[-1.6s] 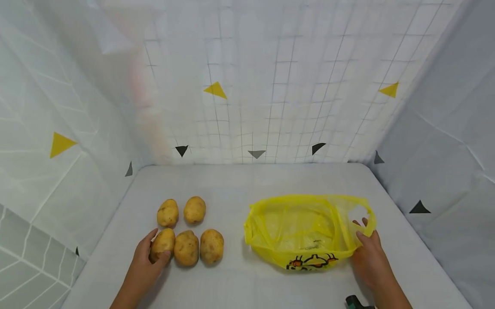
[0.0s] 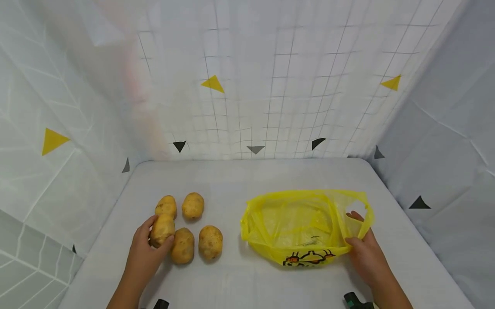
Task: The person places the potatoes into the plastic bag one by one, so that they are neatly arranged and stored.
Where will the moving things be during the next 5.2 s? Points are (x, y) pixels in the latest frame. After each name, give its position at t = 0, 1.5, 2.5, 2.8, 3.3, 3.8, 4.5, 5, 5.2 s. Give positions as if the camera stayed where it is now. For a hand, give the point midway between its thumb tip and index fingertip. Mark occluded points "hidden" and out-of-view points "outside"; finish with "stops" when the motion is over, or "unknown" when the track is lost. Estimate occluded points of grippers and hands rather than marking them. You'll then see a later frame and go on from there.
small oval yellow potato: (162, 230) (269, 204) (274, 210) (275, 211) (275, 211) (274, 212) (271, 211) (267, 212) (267, 212)
left hand: (171, 223) (280, 203) (283, 212) (284, 213) (284, 212) (284, 212) (282, 210) (255, 203) (241, 198)

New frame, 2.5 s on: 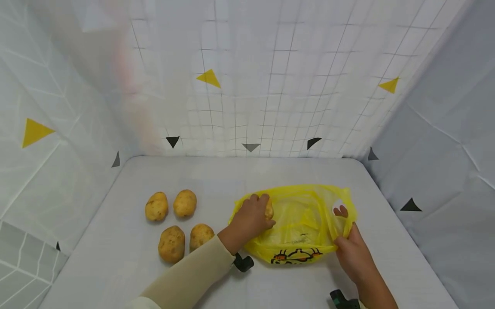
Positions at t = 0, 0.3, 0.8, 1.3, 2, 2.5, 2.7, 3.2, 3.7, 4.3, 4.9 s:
left hand: (277, 211) (278, 212) (278, 212) (277, 212) (276, 209) (249, 203) (235, 197) (200, 206) (178, 216) (181, 225) (185, 236)

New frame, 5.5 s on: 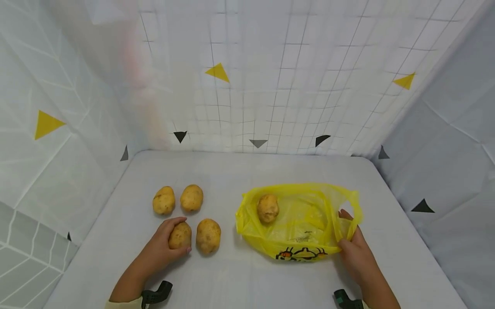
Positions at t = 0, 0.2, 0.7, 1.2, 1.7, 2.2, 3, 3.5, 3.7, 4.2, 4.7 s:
large brownish-yellow potato: (179, 237) (180, 237) (179, 235) (176, 225) (205, 210) (250, 206) (278, 199) (288, 198) (287, 198) (290, 200) (291, 202)
left hand: (194, 233) (194, 233) (192, 230) (189, 219) (218, 206) (262, 205) (291, 195) (300, 195) (300, 196) (303, 200) (303, 201)

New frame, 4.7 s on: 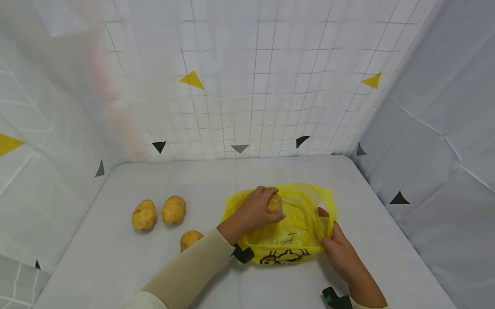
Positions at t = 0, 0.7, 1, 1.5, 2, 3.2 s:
left hand: (286, 203) (289, 205) (289, 208) (288, 209) (287, 210) (273, 199)

